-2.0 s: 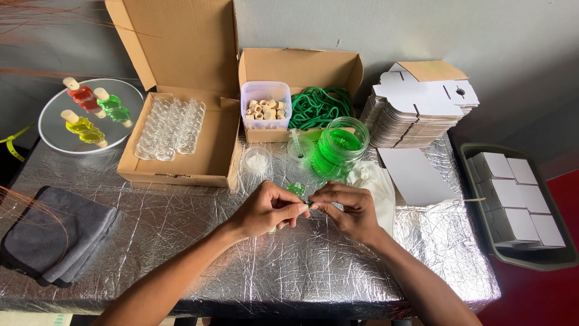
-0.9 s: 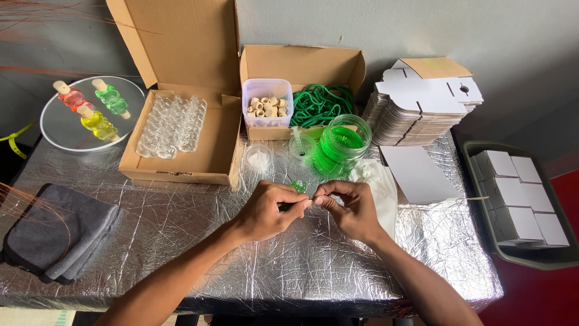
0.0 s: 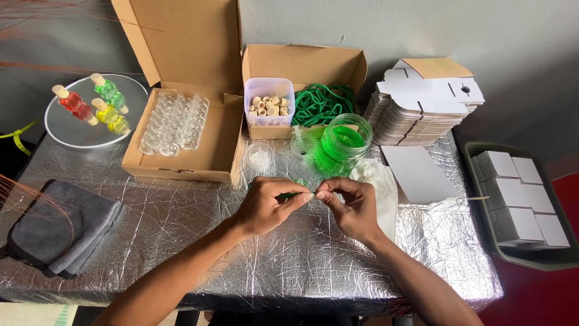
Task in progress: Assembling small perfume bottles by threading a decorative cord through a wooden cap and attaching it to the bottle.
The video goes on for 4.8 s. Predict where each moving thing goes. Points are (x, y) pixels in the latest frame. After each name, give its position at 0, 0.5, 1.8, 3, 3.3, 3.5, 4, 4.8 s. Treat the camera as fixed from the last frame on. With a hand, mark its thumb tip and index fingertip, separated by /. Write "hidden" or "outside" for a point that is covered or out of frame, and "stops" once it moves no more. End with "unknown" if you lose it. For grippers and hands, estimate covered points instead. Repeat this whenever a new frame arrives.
green cord: (289, 195) (253, 143) (274, 173) (283, 180) (282, 182) (284, 180) (288, 178) (296, 172)
small wooden bead: (268, 186) (268, 186) hidden (305, 173) (301, 178) (299, 180) (300, 176) (291, 172)
left hand: (309, 193)/(312, 198) (245, 144)/(250, 146) (283, 170)/(288, 172) (291, 176)/(299, 176) (290, 178)/(301, 176) (295, 184)/(298, 184) (293, 182)/(296, 178) (289, 176)/(292, 173)
right hand: (314, 193)/(316, 193) (282, 224)/(277, 222) (313, 164)/(307, 159) (304, 178)/(303, 170) (300, 181)/(298, 173) (298, 184)/(297, 175) (296, 181)/(299, 172) (309, 172)/(308, 170)

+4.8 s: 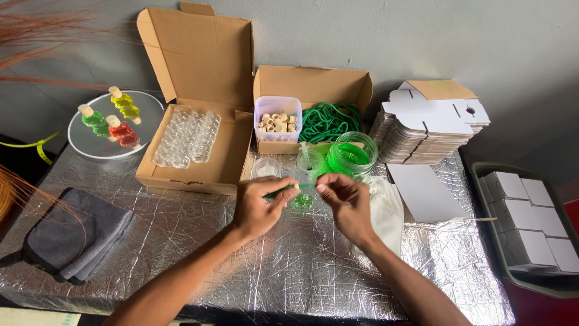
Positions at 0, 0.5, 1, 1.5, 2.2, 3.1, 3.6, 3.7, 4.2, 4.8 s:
green cord: (302, 187) (300, 185) (306, 188) (340, 170) (319, 170) (302, 200) (318, 195) (318, 195) (307, 199) (322, 193)
wooden bottle cap: hidden hidden hidden hidden (282, 174) (306, 194) (304, 197) (305, 197) (304, 192) (303, 187)
small wooden bead: (297, 186) (293, 185) (298, 189) (297, 187) (291, 172) (312, 193) (311, 194) (312, 194) (311, 193) (310, 190)
left hand: (295, 190)/(298, 187) (293, 187)/(295, 186) (297, 191)/(302, 190) (298, 193)/(303, 190) (294, 183)/(292, 165) (310, 209)/(312, 176) (307, 206)/(305, 191) (307, 207)/(305, 191) (302, 201)/(299, 187) (299, 188)/(299, 181)
right hand: (314, 186)/(314, 184) (321, 176)/(309, 166) (318, 185)/(318, 182) (393, 148)/(389, 148) (348, 172)/(350, 171) (311, 199)/(307, 192) stops

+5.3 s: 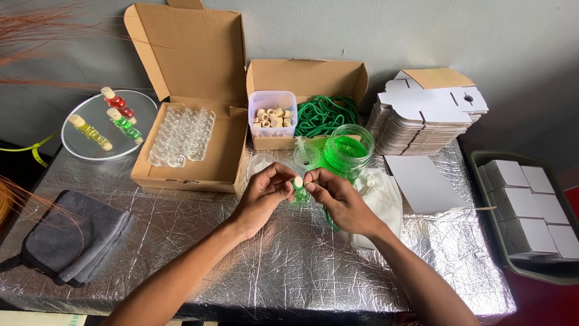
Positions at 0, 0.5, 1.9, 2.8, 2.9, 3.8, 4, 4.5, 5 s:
green cord: (326, 210) (294, 190) (317, 196) (317, 198) (316, 199) (317, 189) (318, 183) (319, 187) (323, 191)
wooden bottle cap: (299, 182) (294, 185) (297, 208) (295, 206) (295, 207) (297, 186) (299, 186) (298, 184) (303, 187)
small wooden bead: hidden hidden hidden (306, 200) (304, 202) (308, 187) (314, 181) (310, 187) hidden
left hand: (294, 182)/(297, 177) (288, 177)/(294, 187) (304, 196)/(297, 197) (302, 195)/(295, 197) (302, 196)/(296, 198) (295, 187)/(295, 184) (296, 187)/(295, 186) (294, 184)/(293, 185) (301, 190)/(302, 185)
right hand: (309, 184)/(301, 187) (291, 190)/(287, 193) (306, 198)/(307, 203) (301, 210)/(300, 202) (299, 214)/(297, 205) (306, 191)/(305, 182) (314, 188)/(312, 180) (307, 193)/(306, 189) (305, 192)/(302, 172)

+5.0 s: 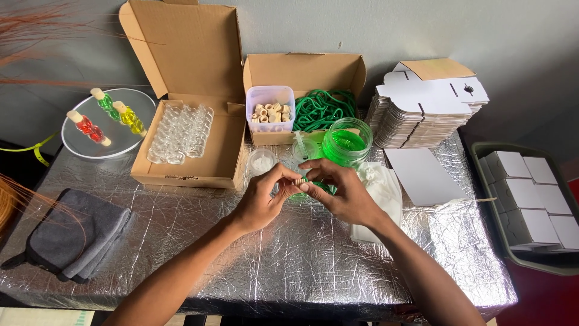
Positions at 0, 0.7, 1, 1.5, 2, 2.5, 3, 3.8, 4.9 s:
small glass bottle of green perfume: (298, 193) (297, 190) (296, 189) (296, 187) (292, 179) (287, 177) (289, 179) stops
green cord: (319, 185) (317, 182) (307, 184) (317, 182) (328, 179) (319, 200) (323, 198) (323, 207) (332, 210)
left hand: (298, 185)/(299, 179) (300, 201)/(299, 180) (298, 198)/(300, 176) (295, 196)/(299, 168) (292, 177)/(286, 156) (290, 174)/(288, 164) (291, 172)/(290, 166) (289, 171)/(288, 165) (293, 174)/(292, 168)
right hand: (301, 186)/(298, 167) (311, 187)/(303, 175) (306, 191)/(299, 183) (308, 189)/(304, 183) (310, 183)/(305, 169) (306, 179)/(305, 181) (304, 186)/(303, 168) stops

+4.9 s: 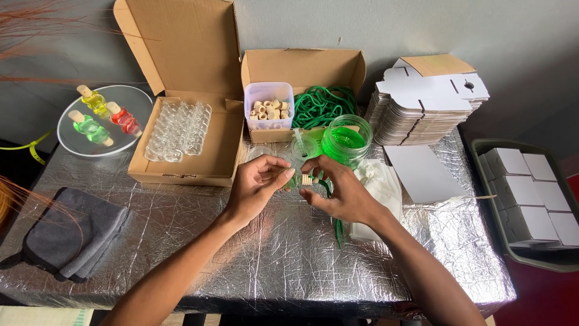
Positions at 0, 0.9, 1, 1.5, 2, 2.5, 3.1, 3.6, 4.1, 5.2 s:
small glass bottle of green perfume: (289, 180) (293, 183) (293, 183) (293, 183) (294, 181) (295, 175) (293, 183) (297, 189) (298, 193) (298, 197)
green cord: (333, 208) (344, 217) (344, 218) (353, 228) (350, 229) (344, 225) (331, 216) (334, 219) (337, 221) (331, 208)
left hand: (293, 172)/(292, 166) (296, 176)/(295, 169) (296, 175)/(294, 168) (296, 175)/(296, 169) (297, 179)/(295, 168) (294, 173)/(298, 160) (302, 187)/(303, 171) (307, 201)/(297, 168) (309, 206)/(306, 168) (310, 208)/(305, 179)
right hand: (302, 193)/(302, 171) (306, 184)/(304, 185) (306, 185)/(304, 183) (307, 185)/(305, 191) (307, 183)/(310, 195) (310, 174)/(310, 196) (304, 185)/(309, 191) (308, 180)/(327, 202) (307, 184)/(329, 204) (318, 174)/(315, 203)

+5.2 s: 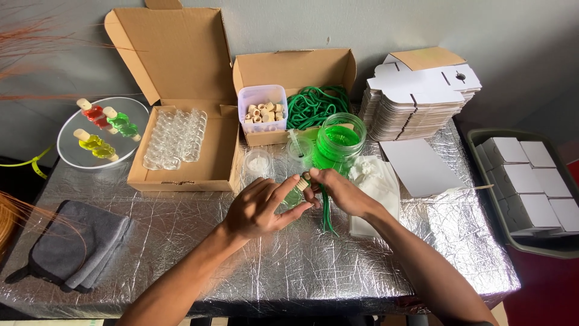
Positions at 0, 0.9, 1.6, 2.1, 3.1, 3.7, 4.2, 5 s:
small glass bottle of green perfume: (292, 197) (297, 206) (295, 206) (291, 200) (275, 184) (277, 186) (277, 185) (270, 170)
green cord: (326, 206) (312, 184) (305, 170) (284, 168) (264, 153) (266, 157) (266, 158) (251, 145)
wooden bottle cap: (302, 184) hidden (295, 198) (286, 189) (268, 170) (273, 173) (273, 173) (259, 160)
crumpled white tissue: (364, 168) (364, 168) (364, 168) (364, 168) (381, 121) (288, 178) (283, 175) (291, 169)
left hand: (305, 208)/(298, 179) (300, 196)/(306, 175) (296, 190)/(298, 195) (282, 171)/(287, 176) (261, 160)/(266, 154) (269, 164)/(270, 157) (269, 163)/(270, 158) (249, 150)/(251, 145)
right hand: (311, 173)/(310, 202) (294, 186)/(305, 193) (330, 149)/(313, 144) (363, 167)/(367, 156) (404, 124)/(394, 112) (299, 188)/(285, 180) (286, 184)/(280, 178) (297, 180)/(293, 178)

